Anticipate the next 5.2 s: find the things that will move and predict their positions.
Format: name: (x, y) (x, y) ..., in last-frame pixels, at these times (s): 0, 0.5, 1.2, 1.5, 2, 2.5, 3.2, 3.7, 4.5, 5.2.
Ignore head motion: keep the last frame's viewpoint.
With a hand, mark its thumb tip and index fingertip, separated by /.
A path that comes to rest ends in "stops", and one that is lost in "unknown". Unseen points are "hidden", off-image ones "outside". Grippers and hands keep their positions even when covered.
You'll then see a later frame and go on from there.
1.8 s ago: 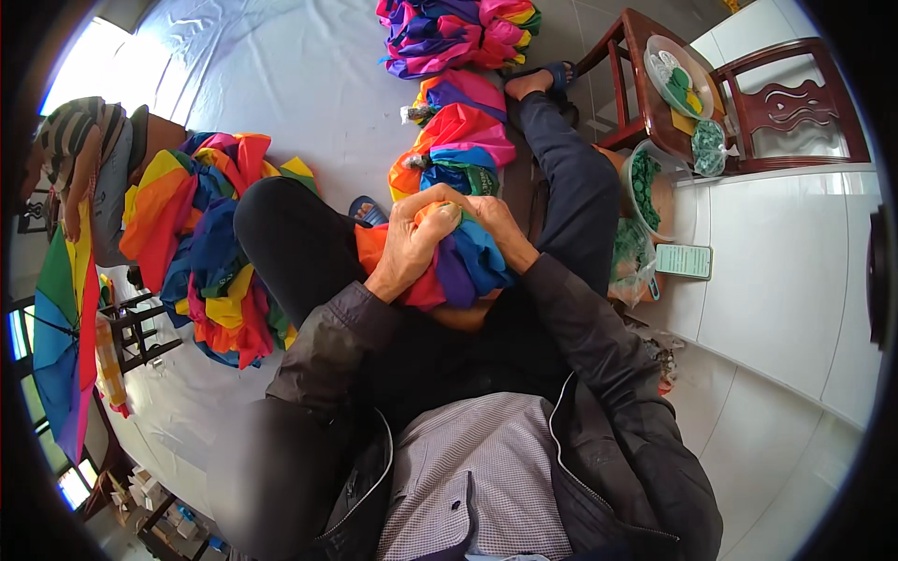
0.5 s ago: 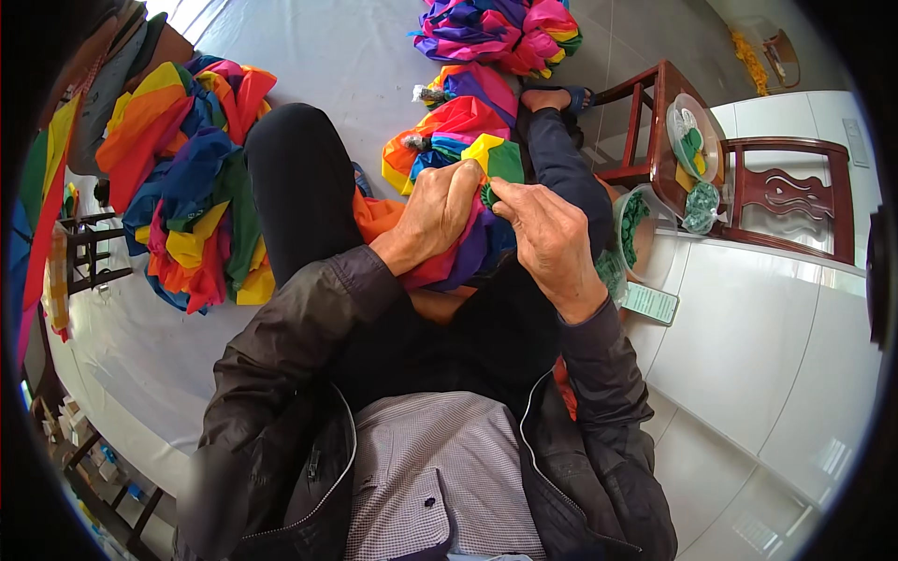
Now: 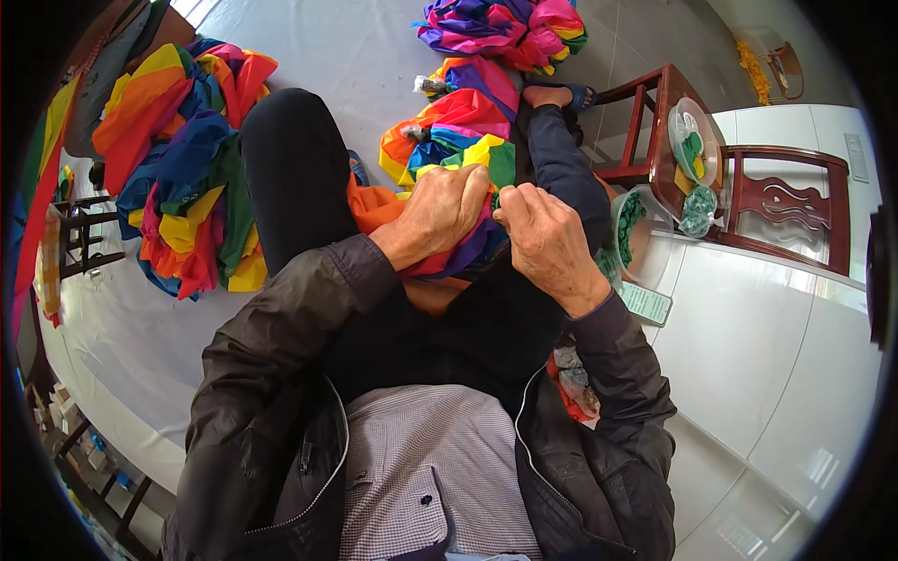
rainbow umbrella: (446, 219) (446, 224) (449, 225) (448, 224) (445, 227) (452, 230) stops
small green umbrella cap: (497, 202) (498, 207) (500, 214) (497, 214) (501, 223) (504, 233) hidden hidden hidden hidden
left hand: (486, 186)/(474, 186) (490, 199)/(478, 195) (488, 197)/(477, 195) (489, 200)/(476, 197) (490, 209)/(480, 206) (492, 214)/(482, 212) (494, 233)/(481, 228) stops
right hand: (498, 210)/(509, 207) (487, 207)/(507, 222) (498, 224)/(511, 213) (494, 221)/(509, 218) (493, 217)/(516, 225) (504, 241)/(518, 236) (497, 246)/(514, 255) (499, 260)/(515, 258) (498, 257)/(514, 256) (497, 247)/(509, 257)

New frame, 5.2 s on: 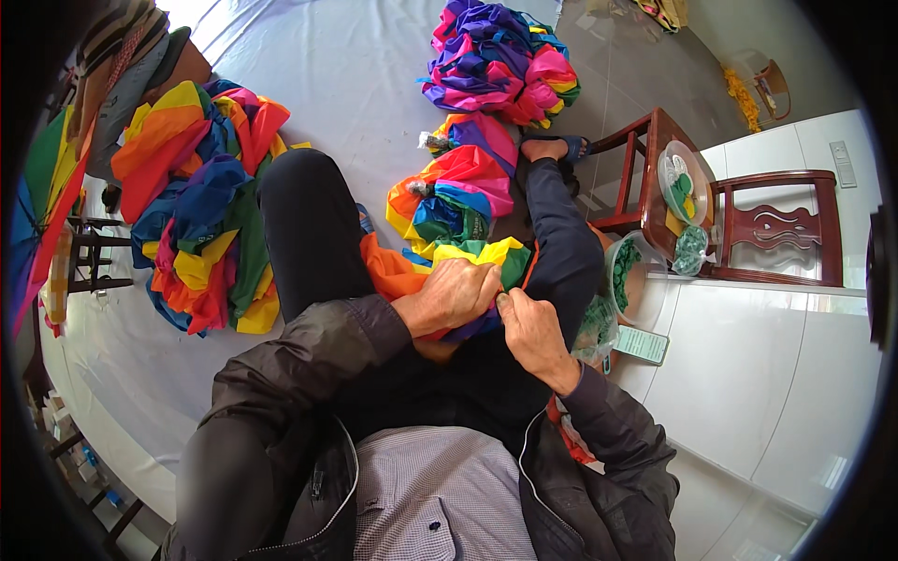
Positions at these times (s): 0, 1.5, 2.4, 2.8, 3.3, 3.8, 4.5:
left hand: (494, 283)/(486, 280) (494, 280)/(485, 277) (496, 278)/(486, 274) (495, 280)/(485, 275) (494, 276)/(486, 270) stops
right hand: (496, 299)/(508, 308) (497, 294)/(505, 318) (493, 297)/(510, 298) (493, 292)/(507, 303) (497, 283)/(507, 299) (491, 285)/(509, 286) (493, 275)/(503, 291)

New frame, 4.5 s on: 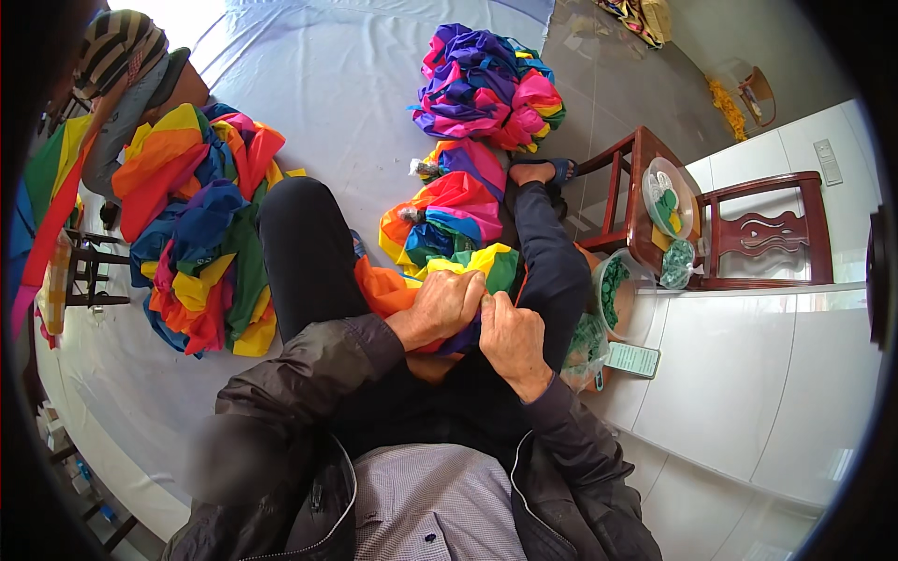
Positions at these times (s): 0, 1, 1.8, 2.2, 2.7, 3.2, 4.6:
rainbow umbrella: (446, 297) (445, 284) (455, 284) (454, 281) (467, 279) (479, 280) (494, 280)
small green umbrella cap: hidden (484, 281) (479, 288) (477, 291) (526, 290) (539, 294) (582, 270)
left hand: (481, 292)/(475, 287) (476, 271)/(472, 265) (475, 251)/(484, 259) (474, 257)/(479, 262) (432, 221)/(432, 221) (484, 307)/(487, 257) (496, 308)/(492, 255)
right hand: (482, 297)/(493, 313) (490, 279)/(496, 287) (457, 294)/(483, 263) (462, 299)/(477, 274) (511, 296)/(522, 279) (525, 295)/(537, 280) (525, 272)/(529, 264)

